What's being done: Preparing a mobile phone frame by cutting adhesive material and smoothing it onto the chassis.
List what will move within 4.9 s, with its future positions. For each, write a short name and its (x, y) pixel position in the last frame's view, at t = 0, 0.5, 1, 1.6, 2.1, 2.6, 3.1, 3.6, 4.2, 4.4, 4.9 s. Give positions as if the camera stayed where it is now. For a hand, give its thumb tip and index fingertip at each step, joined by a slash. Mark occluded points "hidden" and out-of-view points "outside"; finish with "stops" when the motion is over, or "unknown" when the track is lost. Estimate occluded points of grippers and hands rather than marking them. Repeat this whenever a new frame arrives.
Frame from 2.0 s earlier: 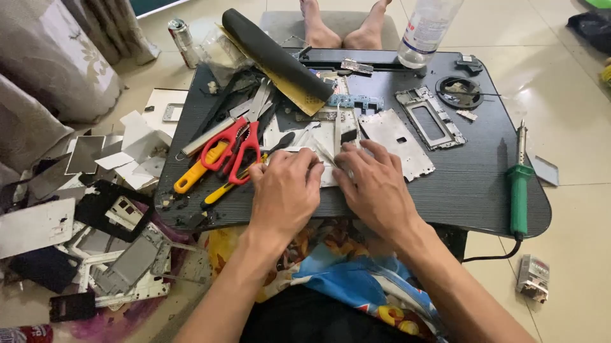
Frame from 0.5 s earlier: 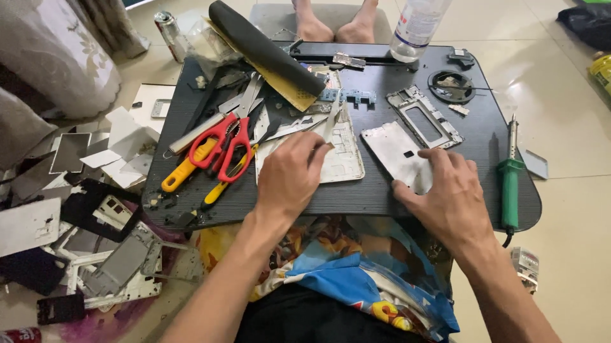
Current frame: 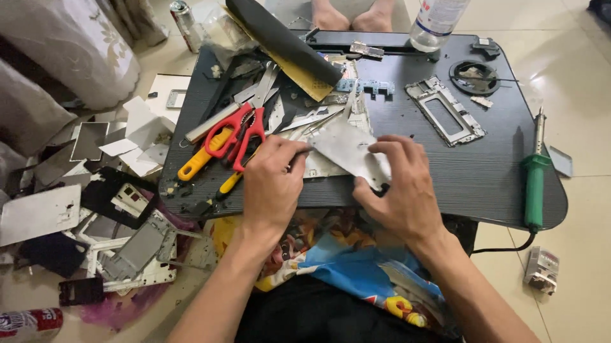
small black sandpaper piece: (334, 148) (328, 157) (328, 162) (320, 158) hidden hidden hidden hidden hidden hidden hidden
left hand: (303, 150)/(309, 149) (319, 163)/(325, 164) (318, 169)/(327, 169) (312, 155)/(317, 148) (316, 162)/(314, 160) (306, 158)/(307, 163) (307, 159)/(307, 157) (304, 156)/(303, 160) (320, 161)/(321, 168) (320, 161)/(321, 167) (309, 167)/(310, 165)
right hand: (357, 181)/(372, 149) (351, 185)/(365, 157) (350, 184)/(366, 158) (351, 184)/(366, 157) (350, 183)/(365, 156) (353, 182)/(366, 156) (352, 183)/(365, 157) (354, 181)/(366, 156) (354, 184)/(366, 157) (354, 184)/(365, 156) (368, 177)/(365, 138)

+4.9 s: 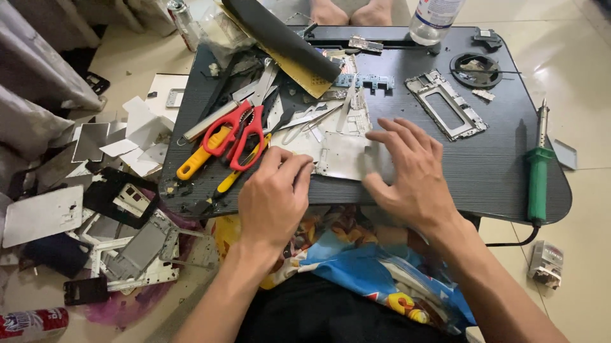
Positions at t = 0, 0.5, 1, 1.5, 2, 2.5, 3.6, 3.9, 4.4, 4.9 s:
left hand: (310, 164)/(312, 162) (325, 165)/(325, 163) (319, 163)/(315, 158) (320, 166)/(323, 165) (319, 169)/(324, 167) (325, 175)/(326, 174) (317, 155)/(311, 154) (323, 164)/(318, 163) (318, 162)/(322, 164) (319, 163)/(324, 166)
right hand: (370, 174)/(367, 134) (338, 175)/(350, 134) (336, 173)/(351, 132) (337, 175)/(351, 133) (338, 174)/(351, 133) (336, 174)/(352, 132) stops

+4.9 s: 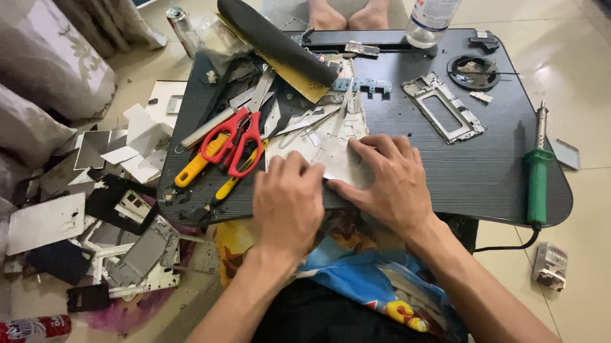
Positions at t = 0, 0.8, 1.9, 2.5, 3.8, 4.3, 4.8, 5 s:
left hand: (316, 171)/(321, 173) (312, 176)/(316, 175) (309, 177)/(317, 178) (302, 172)/(308, 171) (309, 165)/(312, 166) (314, 169)/(317, 172) (317, 159)/(321, 164) (314, 172)/(316, 178)

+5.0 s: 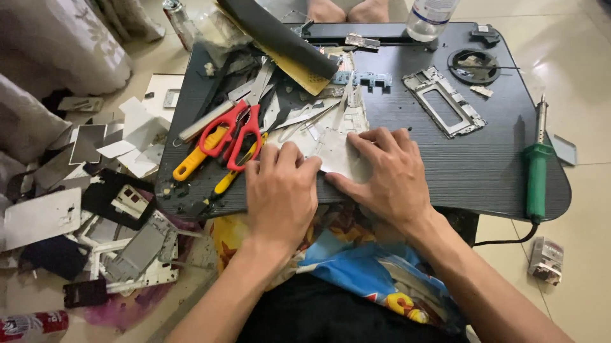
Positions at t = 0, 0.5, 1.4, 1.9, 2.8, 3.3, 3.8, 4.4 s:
left hand: (313, 165)/(315, 171) (316, 161)/(317, 163) (303, 154)/(304, 158) (310, 160)/(314, 161) (308, 164)/(308, 165) (316, 169)/(319, 167) (321, 167)/(324, 169) (311, 154)/(309, 154)

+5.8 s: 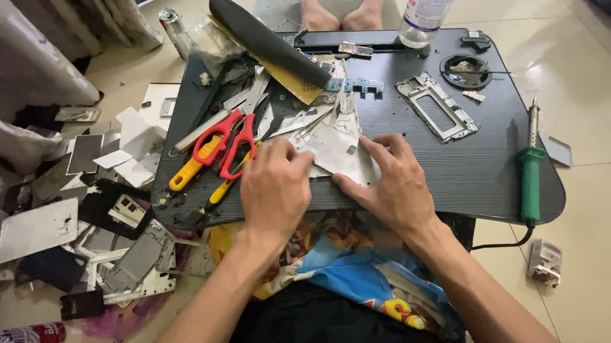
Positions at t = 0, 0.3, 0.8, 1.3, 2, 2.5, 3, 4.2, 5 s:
left hand: (299, 161)/(307, 162) (305, 161)/(314, 165) (309, 165)/(317, 165) (319, 168)/(326, 167) (308, 168)/(316, 165) (309, 162)/(317, 161) (304, 160)/(311, 159) (307, 161)/(314, 159) (302, 147)/(302, 139)

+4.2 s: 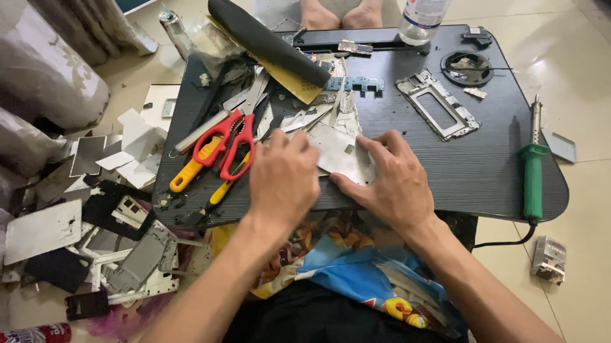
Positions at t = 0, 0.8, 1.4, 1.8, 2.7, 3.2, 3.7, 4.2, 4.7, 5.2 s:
left hand: (306, 160)/(313, 158) (301, 146)/(301, 139) (308, 162)/(312, 162) (306, 159)/(310, 160) (305, 157)/(311, 157) (320, 166)/(321, 168) (309, 165)/(315, 165) (295, 156)/(299, 153) (307, 166)/(312, 164) (328, 168)/(330, 169)
right hand: (335, 176)/(361, 138) (334, 178)/(360, 140) (333, 179)/(360, 141) (335, 179)/(359, 142) (338, 189)/(352, 143) (338, 184)/(353, 141) (336, 181)/(352, 142) stops

